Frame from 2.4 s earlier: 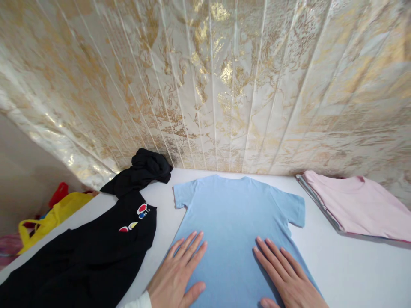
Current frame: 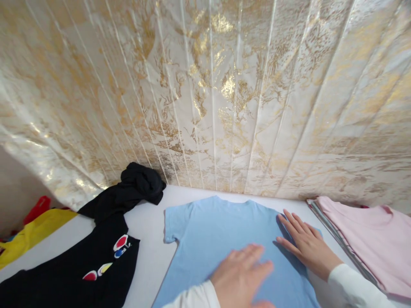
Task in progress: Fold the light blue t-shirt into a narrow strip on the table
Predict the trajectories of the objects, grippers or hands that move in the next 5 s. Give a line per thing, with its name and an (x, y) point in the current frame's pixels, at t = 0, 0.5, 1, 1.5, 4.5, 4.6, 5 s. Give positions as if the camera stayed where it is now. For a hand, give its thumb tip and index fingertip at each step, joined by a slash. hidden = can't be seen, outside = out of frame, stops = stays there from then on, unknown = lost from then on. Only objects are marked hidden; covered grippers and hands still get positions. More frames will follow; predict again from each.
light blue t-shirt: (232, 245) (231, 252) (232, 251) (233, 252) (238, 257) (238, 255) (238, 247)
left hand: outside/(275, 269) (172, 211)/(169, 213) (210, 214)/(208, 216) (199, 204)/(208, 199) unknown
right hand: (278, 239)/(278, 217) (217, 229)/(212, 217) (208, 223)/(206, 215) (215, 217)/(215, 209) (210, 199)/(211, 198) (218, 203)/(216, 203) (228, 209)/(227, 210)

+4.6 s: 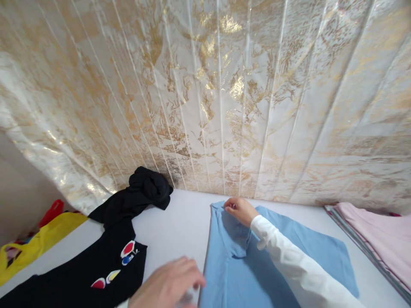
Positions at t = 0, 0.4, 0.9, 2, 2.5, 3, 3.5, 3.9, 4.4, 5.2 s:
light blue t-shirt: (250, 266) (250, 256) (250, 259) (252, 248) (252, 247) (250, 260) (251, 259) (251, 261) (250, 259) (246, 262)
left hand: (196, 273)/(205, 264) (212, 204)/(215, 204) (214, 203)/(215, 204) (213, 201)/(215, 203) (213, 197)/(217, 200) (213, 200)/(216, 202) (212, 202)/(214, 201) (214, 201)/(217, 202) (213, 200)/(216, 201) (213, 200)/(214, 201)
right hand: (227, 208)/(225, 208) (238, 214)/(236, 216) (239, 214)/(237, 209) (209, 255)/(204, 230) (208, 259)/(204, 231) (242, 215)/(240, 215) (245, 214)/(239, 212) (238, 220)/(232, 210) (227, 206)/(223, 198) (219, 203)/(217, 195)

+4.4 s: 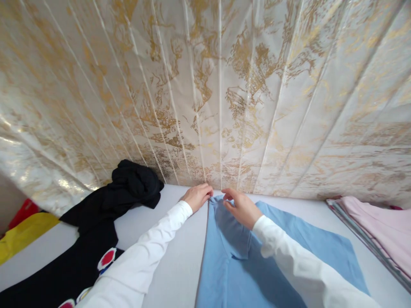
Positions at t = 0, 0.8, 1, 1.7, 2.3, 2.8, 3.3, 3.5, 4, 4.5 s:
light blue t-shirt: (251, 263) (246, 265) (246, 265) (246, 266) (246, 263) (254, 264) (253, 260) (253, 260) (251, 272) (254, 269)
left hand: (208, 196)/(212, 198) (208, 197)/(209, 198) (209, 198)/(210, 199) (210, 193)/(211, 194) (224, 220)/(218, 212) (226, 226)/(218, 206) (225, 224)/(217, 205) (228, 232)/(227, 211) (230, 235)/(230, 214) (239, 246)/(247, 228)
right hand: (224, 203)/(219, 194) (215, 200)/(213, 191) (215, 201)/(213, 191) (215, 199)/(213, 192) (216, 199)/(212, 195) (242, 217)/(234, 209) (254, 235)/(247, 215) (264, 234)/(249, 224) (252, 257)/(244, 254) (248, 251)/(250, 257)

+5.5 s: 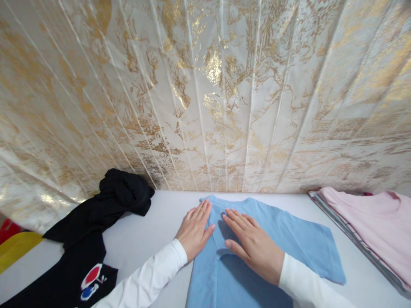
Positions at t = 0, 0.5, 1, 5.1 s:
left hand: (216, 226)/(212, 205) (219, 230)/(213, 207) (223, 236)/(216, 211) unknown
right hand: (226, 242)/(223, 218) (224, 244)/(227, 216) (225, 242)/(226, 216) outside

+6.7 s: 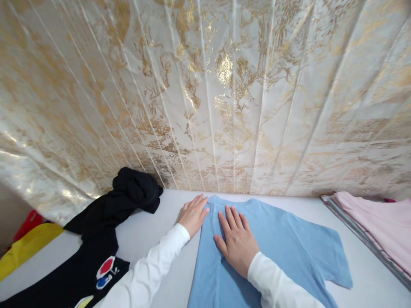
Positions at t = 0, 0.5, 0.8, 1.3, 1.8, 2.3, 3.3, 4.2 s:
light blue t-shirt: (262, 245) (258, 242) (258, 244) (258, 244) (258, 245) (254, 247) (251, 249) (249, 262)
left hand: (206, 210)/(209, 200) (200, 197)/(204, 199) (202, 198)/(205, 200) (202, 199)/(204, 201) (203, 195)/(204, 198) (204, 195)/(206, 198) (204, 197)/(207, 199) (213, 230)/(220, 231)
right hand: (215, 236)/(218, 213) (214, 235)/(218, 213) (215, 235)/(218, 213) (216, 236)/(218, 214) (211, 242)/(205, 220) (199, 268)/(194, 237) unknown

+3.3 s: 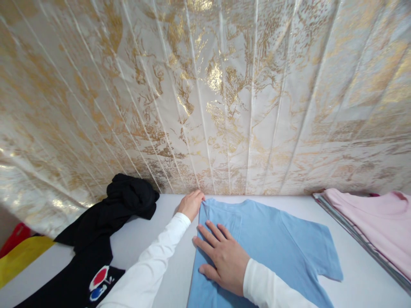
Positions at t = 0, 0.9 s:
light blue t-shirt: (249, 250) (247, 263)
left hand: (201, 200)/(204, 202) (211, 233)/(218, 234)

